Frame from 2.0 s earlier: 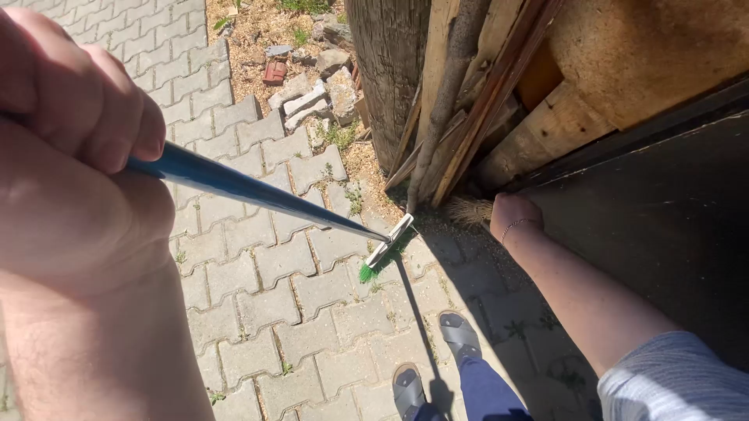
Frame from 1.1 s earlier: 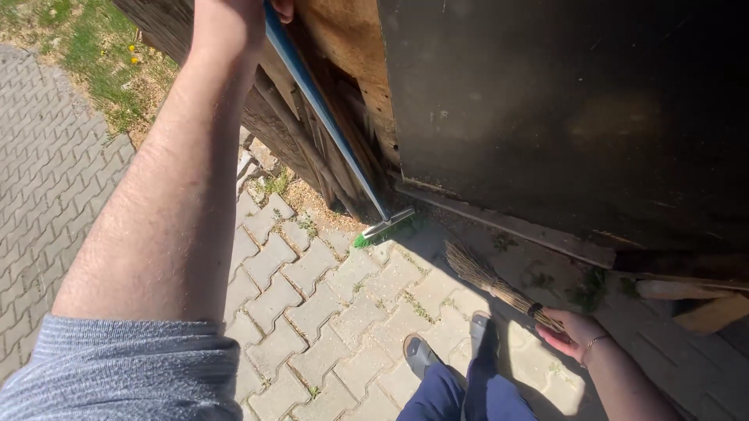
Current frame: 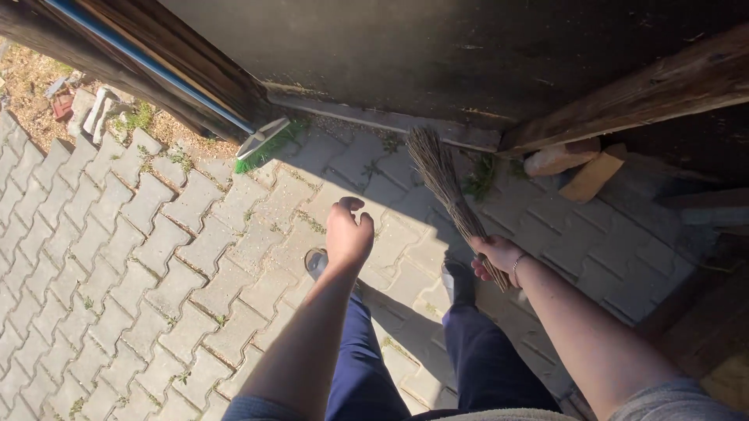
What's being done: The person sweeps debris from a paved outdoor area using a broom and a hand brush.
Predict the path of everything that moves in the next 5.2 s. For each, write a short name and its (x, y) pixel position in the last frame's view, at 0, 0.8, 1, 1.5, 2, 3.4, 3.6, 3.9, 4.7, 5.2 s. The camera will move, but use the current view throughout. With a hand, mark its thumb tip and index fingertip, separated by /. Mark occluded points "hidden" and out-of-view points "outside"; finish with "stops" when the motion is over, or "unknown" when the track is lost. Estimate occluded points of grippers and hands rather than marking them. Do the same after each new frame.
straw hand brush: (453, 201) (491, 219) (485, 214) (470, 203) (462, 209) (477, 203) (396, 200) (456, 189) (376, 182) (340, 167)
left hand: (364, 219)/(362, 208) (430, 262)/(430, 255) (429, 256)/(430, 247) (408, 251)/(410, 243) (402, 253)/(405, 246) (390, 256)/(390, 248) (386, 260)/(387, 253) (381, 259)/(383, 254) (374, 268)/(376, 262) (372, 271)/(374, 265)
right hand: (470, 240)/(475, 250) (486, 246)/(495, 243) (477, 232)/(481, 234) (456, 218)/(459, 220) (452, 229)/(454, 230) (462, 221)/(467, 227) (398, 226)/(407, 218) (444, 218)/(455, 210) (391, 204)/(394, 205) (343, 188)/(355, 182)

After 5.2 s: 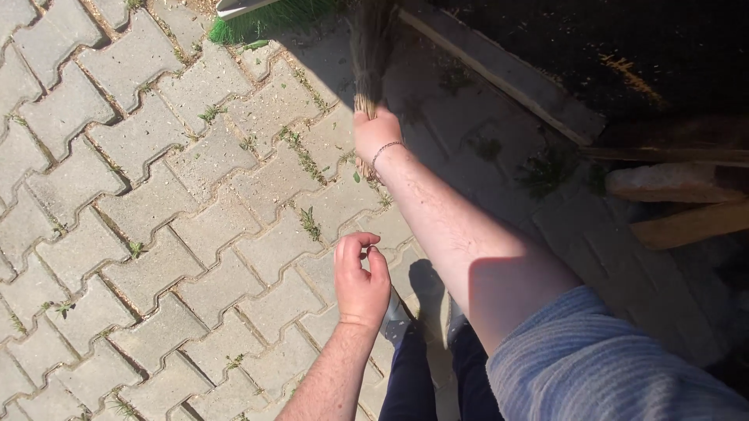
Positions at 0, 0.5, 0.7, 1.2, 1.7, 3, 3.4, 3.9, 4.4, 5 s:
straw hand brush: (369, 82) (428, 120) (367, 124) (298, 120) (294, 192) (521, 274) (477, 237) (506, 215) (496, 193) (346, 244)
left hand: (369, 250)/(376, 243) (355, 252)/(360, 244) (349, 259)/(354, 253) (345, 269)/(350, 264) (324, 277)/(328, 272) (371, 317)/(375, 311) (378, 327)/(386, 321) (403, 341)/(413, 337) (398, 338)/(408, 335) (328, 339)/(328, 332)
right hand: (363, 114)/(380, 114) (411, 149)/(413, 155) (382, 156)/(398, 142) (320, 153)/(335, 131) (328, 236)/(338, 207) (494, 293)/(511, 287) (471, 288)/(486, 272) (471, 246)/(484, 238) (483, 218)/(480, 211) (352, 291)/(367, 267)

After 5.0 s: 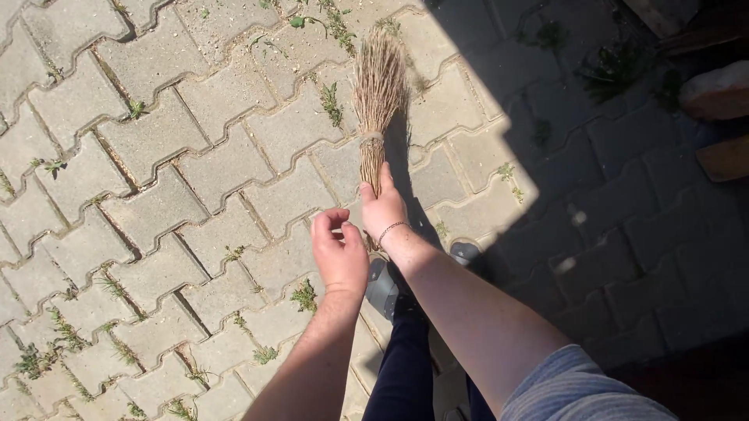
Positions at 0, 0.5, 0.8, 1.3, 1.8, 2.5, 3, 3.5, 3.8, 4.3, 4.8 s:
straw hand brush: (373, 134) (409, 116) (410, 69) (289, 68) (256, 108) (308, 118) (259, 109) (519, 50) (527, 32) (527, 57) outside
left hand: (344, 226)/(346, 217) (323, 245)/(323, 235) (315, 252)/(315, 243) (310, 252)/(310, 244) (312, 261)/(311, 254) (267, 276)/(264, 270) (274, 281)/(271, 274) (254, 147)/(248, 134) outside outside unknown
right hand: (374, 186)/(393, 167) (397, 159)/(419, 146) (408, 125)/(426, 105) (314, 118)/(328, 91) (285, 148)/(300, 125) (325, 171)/(341, 148) (281, 158)/(297, 135) (506, 83)/(507, 90) (508, 65)/(512, 78) (524, 78)/(517, 88) (458, 21)/(448, 31)

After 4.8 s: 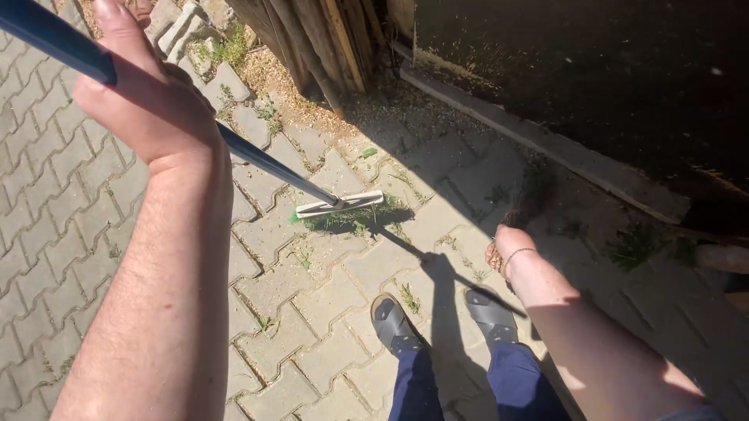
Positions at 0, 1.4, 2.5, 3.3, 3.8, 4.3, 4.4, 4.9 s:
blue-handled broom with green bristles: (263, 161) (255, 201) (191, 241) (156, 295) (153, 292) (160, 294) (163, 295) (174, 299)
straw hand brush: (521, 210) (342, 174) (461, 224) (277, 222) (299, 178) (321, 154) (260, 153) (252, 134)
left hand: (105, 6)/(129, 76) (116, 138)/(135, 183) outside/(30, 250) outside/(29, 335) outside/(33, 325) outside/(37, 329) outside/(40, 333) outside/(46, 342)
right hand: (500, 231)/(495, 243) (379, 194)/(387, 168) (475, 240)/(476, 234) (309, 246)/(329, 223) (328, 196)/(325, 185) (348, 183)/(351, 184) (291, 180)/(297, 173) (283, 153)/(286, 158)

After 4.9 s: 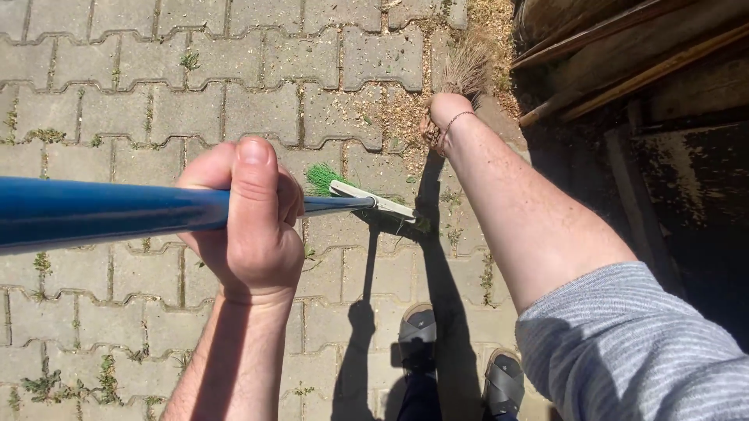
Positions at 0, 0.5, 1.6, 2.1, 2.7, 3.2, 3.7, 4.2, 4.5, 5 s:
blue-handled broom with green bristles: (316, 206) (321, 191) (320, 200) (333, 190) (346, 184) hidden hidden hidden outside outside
straw hand brush: (459, 80) (421, 42) (434, 145) (614, 165) (680, 84) stops
left hand: (249, 146)/(267, 207) (271, 130)/(273, 197) (274, 133)/(289, 202) (265, 130)/(278, 180) (284, 116)/(298, 164) unknown
right hand: (445, 113)/(435, 116) (423, 83)/(428, 80) (429, 193)/(447, 185) (722, 216)/(682, 192) (658, 136)/(644, 123) (501, 306)/(491, 270) outside outside/(695, 389) outside (601, 287)/(558, 300)

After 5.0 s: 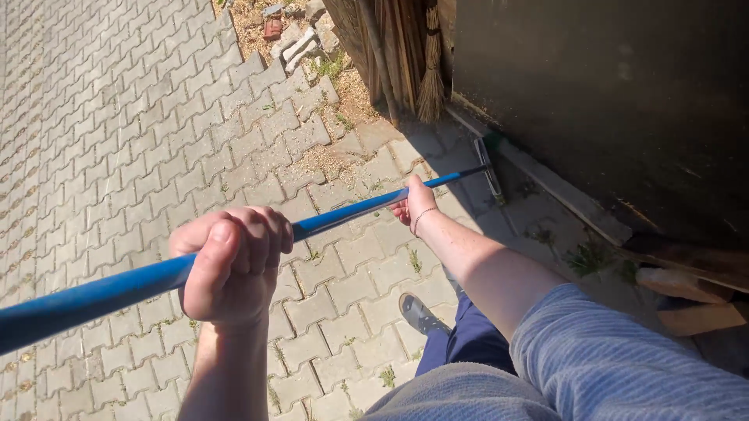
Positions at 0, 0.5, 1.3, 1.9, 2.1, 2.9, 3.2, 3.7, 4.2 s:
blue-handled broom with green bristles: (357, 210) (366, 227) (335, 226) (268, 233) (234, 250) (223, 265) (261, 243) (253, 267) (198, 288)
left hand: (238, 232)/(236, 276) (239, 235)/(246, 277) (226, 266)/(229, 317) (104, 317)/(120, 361) outside outside/(8, 394) (135, 308)/(151, 344) (87, 328)/(102, 363) outside
right hand: (404, 183)/(393, 198) (429, 195)/(424, 206) (383, 189)/(380, 204) (315, 192)/(317, 208) (302, 191)/(305, 204) (309, 212)/(313, 221) (310, 202)/(317, 206) (317, 226)/(325, 233) (284, 233)/(299, 237)

